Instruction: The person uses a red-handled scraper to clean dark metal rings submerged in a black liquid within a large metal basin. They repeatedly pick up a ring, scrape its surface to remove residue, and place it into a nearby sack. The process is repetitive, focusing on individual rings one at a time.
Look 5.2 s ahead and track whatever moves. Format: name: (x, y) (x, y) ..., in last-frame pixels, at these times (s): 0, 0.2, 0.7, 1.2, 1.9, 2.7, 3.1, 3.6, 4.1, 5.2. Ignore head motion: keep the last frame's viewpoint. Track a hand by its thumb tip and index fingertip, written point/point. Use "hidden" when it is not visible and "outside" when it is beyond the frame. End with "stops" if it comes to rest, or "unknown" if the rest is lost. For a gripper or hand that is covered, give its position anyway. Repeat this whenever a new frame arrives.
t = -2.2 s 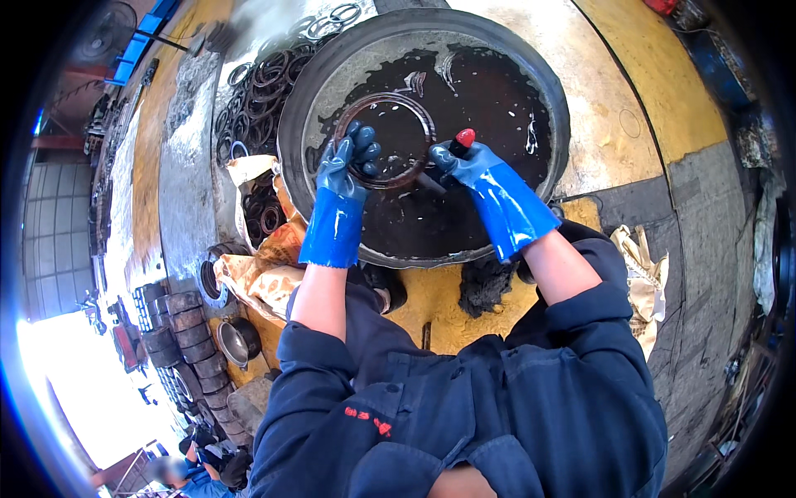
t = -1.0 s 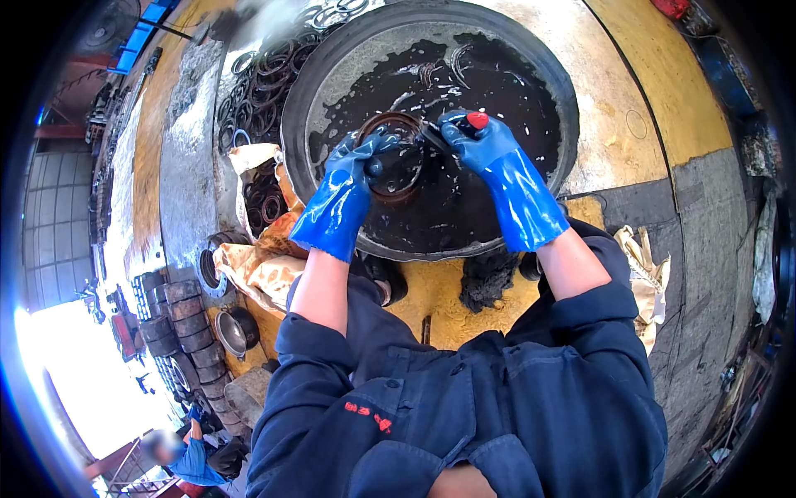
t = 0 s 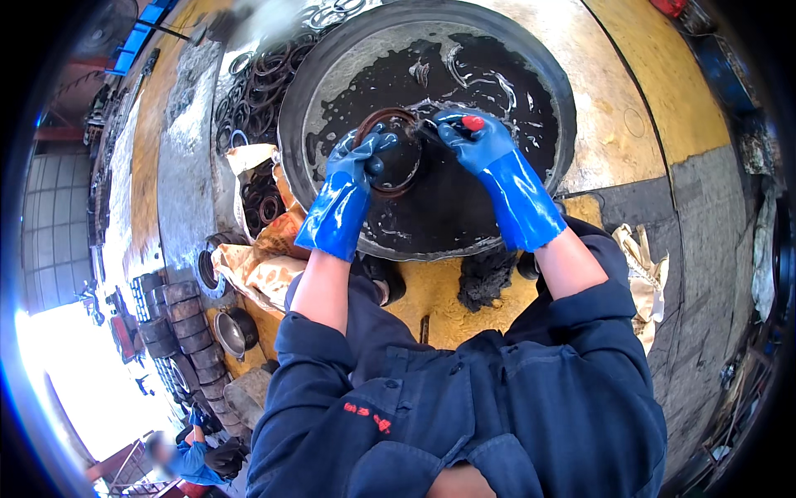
red-tipped scraper brush: (448, 127) (442, 154) (432, 146) (427, 163) (420, 165) (450, 123) (449, 148) (472, 140) (492, 154) (473, 175)
dark brown metal ring: (389, 152) (383, 148) (391, 149) (399, 148) (377, 147) (389, 162) (380, 146) (382, 146) (405, 127) (232, 291)
left hand: (373, 136)/(378, 128) (371, 137)/(373, 126) (386, 140)/(387, 130) (392, 142)/(395, 134) (359, 135)/(363, 125) (371, 144)/(377, 139) (366, 134)/(371, 128) (368, 119)/(389, 121) (430, 166)/(430, 162) (222, 279)/(225, 268)
right hand: (440, 129)/(437, 120) (436, 149)/(435, 149) (427, 145)/(428, 136) (418, 159)/(418, 158) (419, 152)/(419, 152) (449, 124)/(449, 124) (442, 136)/(445, 140) (467, 126)/(470, 127) (483, 151)/(482, 141) (467, 180)/(464, 167)

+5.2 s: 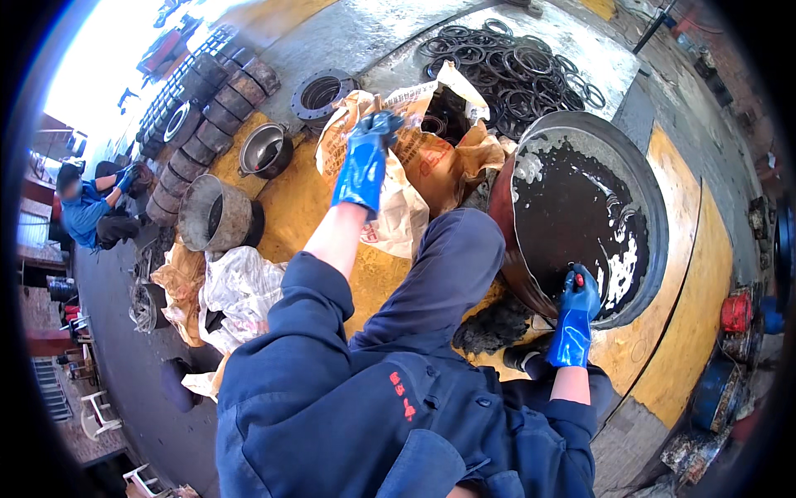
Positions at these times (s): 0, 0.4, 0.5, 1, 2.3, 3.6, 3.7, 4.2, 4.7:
red-tipped scraper brush: (577, 276) (578, 279) (579, 280) (581, 284) (557, 276) (579, 262) (597, 265) (595, 246) (597, 235)
dark brown metal ring: (377, 132) (353, 160) (353, 170) hidden hidden hidden hidden hidden hidden
dark brown metal ring: hidden hidden hidden hidden hidden (562, 221) (559, 220) (560, 238) (562, 229)
left hand: (389, 116)/(394, 115) (345, 150)/(354, 148) (348, 156)/(355, 153) (354, 177)/(354, 178) (608, 217)/(605, 201) (555, 205)/(557, 206) (555, 207)/(560, 208) (557, 231)/(560, 225) (554, 223)/(559, 215)
right hand: (572, 274)/(577, 267) (573, 276)/(578, 271) (573, 277)/(578, 272) (573, 276)/(579, 271) (555, 276)/(557, 273) (581, 262)/(579, 263) (599, 256)/(593, 255) (602, 244)/(594, 241) (604, 231)/(597, 228)

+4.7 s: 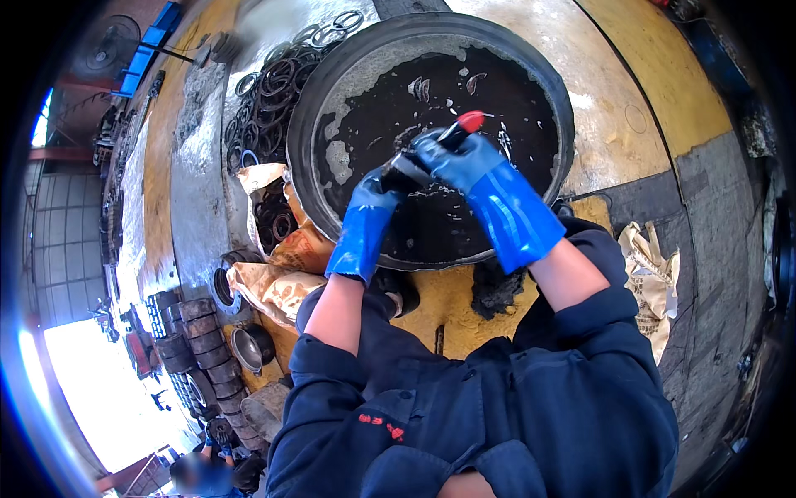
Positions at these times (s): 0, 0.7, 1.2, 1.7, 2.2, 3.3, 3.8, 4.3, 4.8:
red-tipped scraper brush: (430, 151) (470, 143) (426, 215) (446, 241) (449, 175) (466, 135) (482, 151) (455, 153) (452, 159)
dark brown metal ring: (417, 174) (421, 181) (409, 191) (410, 196) (398, 162) (420, 154) (403, 173) (409, 173) (409, 169)
left hand: (403, 184)/(401, 169) (403, 166)/(407, 164) (402, 166)/(419, 169) (399, 171)/(410, 169) (364, 170)/(371, 163) (406, 169)/(404, 155) (375, 157)/(384, 155) (389, 149)/(396, 149) (395, 151)/(402, 150)
right hand: (427, 142)/(425, 143) (456, 138)/(460, 140) (425, 208)/(410, 194) (452, 243)/(434, 227) (443, 165)/(442, 159) (473, 127)/(476, 139) (464, 152)/(469, 151) (448, 157)/(449, 145) (436, 164)/(435, 158)

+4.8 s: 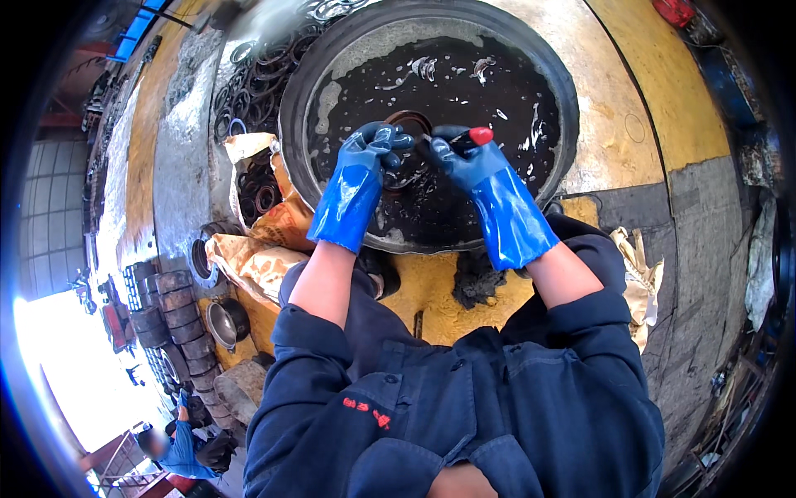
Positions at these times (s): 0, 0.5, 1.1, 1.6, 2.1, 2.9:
red-tipped scraper brush: (448, 144) (438, 168) (445, 160) (457, 121) (459, 148) (434, 173)
dark brown metal ring: (402, 151) (413, 149) (411, 148) (403, 147) (384, 131) (422, 160)
left hand: (388, 131)/(396, 131) (403, 134)/(410, 134) (399, 133)/(405, 134) (372, 122)/(382, 125) (345, 121)/(356, 116) (424, 173)/(427, 141)
right hand: (431, 148)/(429, 141) (425, 158)/(423, 158) (426, 164)/(428, 161) (442, 124)/(443, 110) (441, 142)/(442, 145) (452, 159)/(448, 157)

